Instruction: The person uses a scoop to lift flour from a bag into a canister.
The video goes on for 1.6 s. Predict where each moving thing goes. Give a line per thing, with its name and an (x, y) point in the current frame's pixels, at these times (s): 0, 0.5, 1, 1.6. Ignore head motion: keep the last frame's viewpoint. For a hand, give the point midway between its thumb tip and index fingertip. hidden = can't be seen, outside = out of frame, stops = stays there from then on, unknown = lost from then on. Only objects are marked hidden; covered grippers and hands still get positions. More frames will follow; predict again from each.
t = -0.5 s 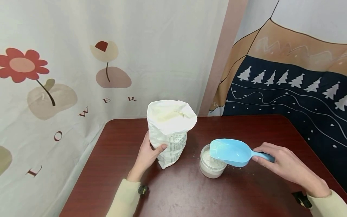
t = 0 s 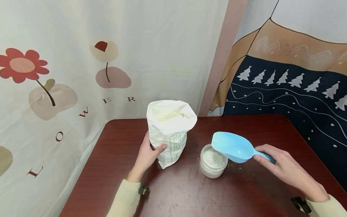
light blue plastic scoop: (236, 148) (247, 141) (249, 149) (250, 151)
right hand: (250, 156) (257, 157) (256, 163) (254, 166)

